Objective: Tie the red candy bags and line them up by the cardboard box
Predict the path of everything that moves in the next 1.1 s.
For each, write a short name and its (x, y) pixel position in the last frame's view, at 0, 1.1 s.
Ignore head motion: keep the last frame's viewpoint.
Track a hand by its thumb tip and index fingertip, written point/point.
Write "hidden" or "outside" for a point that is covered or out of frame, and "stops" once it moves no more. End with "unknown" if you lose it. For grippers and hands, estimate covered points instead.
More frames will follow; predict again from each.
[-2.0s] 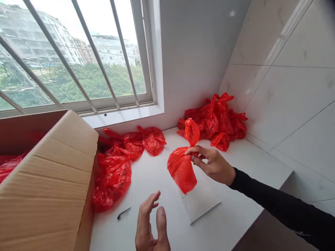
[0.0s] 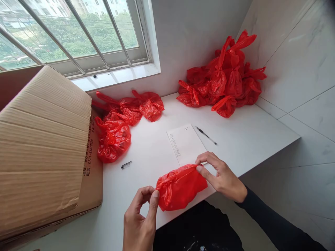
left hand: (160, 192)/(158, 193) (148, 192)/(143, 187)
right hand: (197, 169)/(195, 170) (214, 167)/(210, 150)

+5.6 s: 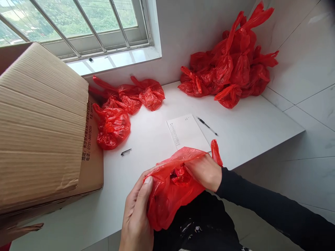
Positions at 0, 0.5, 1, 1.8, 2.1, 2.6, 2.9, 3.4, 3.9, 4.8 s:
red plastic candy bag: (175, 187) (180, 178) (181, 182) (182, 185) (179, 189) (171, 189) (168, 184) (173, 179) stops
left hand: (152, 177)/(152, 168) (171, 207)/(150, 165) (125, 200)/(129, 198) (198, 186)/(177, 161) (171, 164)/(181, 173) (169, 170)/(174, 177) (157, 173)/(167, 165) (143, 188)/(146, 169) (173, 184)/(175, 166) (173, 181)/(175, 165)
right hand: (185, 166)/(181, 170) (212, 160)/(210, 136) (245, 142)/(231, 136) (191, 182)/(174, 167) (179, 185)/(160, 152) (176, 178)/(169, 171) (170, 157)/(157, 158) (189, 152)/(186, 157) (184, 175)/(174, 162) (181, 176)/(169, 162)

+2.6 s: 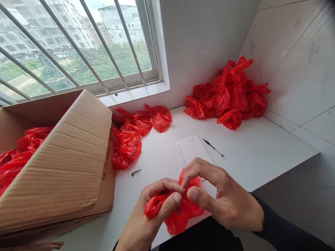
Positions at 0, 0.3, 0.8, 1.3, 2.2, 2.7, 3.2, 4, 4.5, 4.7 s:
red plastic candy bag: (182, 209) (179, 205) (184, 202) (181, 200) (183, 202) (172, 183) (141, 137) (143, 135) (145, 142) (145, 142)
red plastic candy bag: (196, 106) (196, 106) (196, 106) (196, 106) (196, 106) (196, 106) (196, 106) (193, 104) (193, 103) (195, 96)
left hand: (180, 189)/(185, 197) (170, 193)/(178, 185) (155, 210)/(158, 189) (184, 208)/(185, 188) (183, 205)/(185, 187) (162, 176)/(165, 175) (154, 142)/(150, 132) (150, 135)/(146, 130) (150, 155)/(142, 142) unknown
right hand: (186, 196)/(180, 190) (180, 178)/(169, 179) (198, 174)/(195, 179) (194, 199)/(184, 184) (191, 199)/(179, 183) (206, 180)/(203, 164) (201, 176)/(197, 168) (196, 103)/(199, 100) (195, 95)/(197, 93) (195, 85)/(196, 85)

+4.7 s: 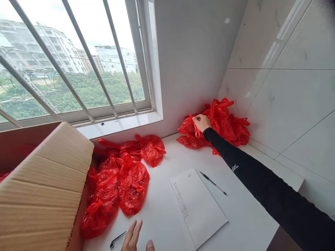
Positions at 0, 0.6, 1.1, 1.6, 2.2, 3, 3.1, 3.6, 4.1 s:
red plastic candy bag: (192, 128) outside outside outside outside outside outside outside outside
right hand: (192, 118)/(192, 118) (210, 235)/(206, 243) outside outside outside outside outside outside outside

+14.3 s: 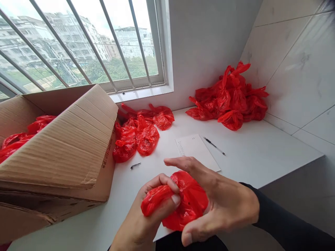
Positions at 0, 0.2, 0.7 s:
left hand: (181, 192)/(176, 194) (182, 195)/(175, 185) (166, 194)/(171, 172)
right hand: (182, 239)/(164, 169) (178, 211)/(166, 175) (179, 176)/(175, 177)

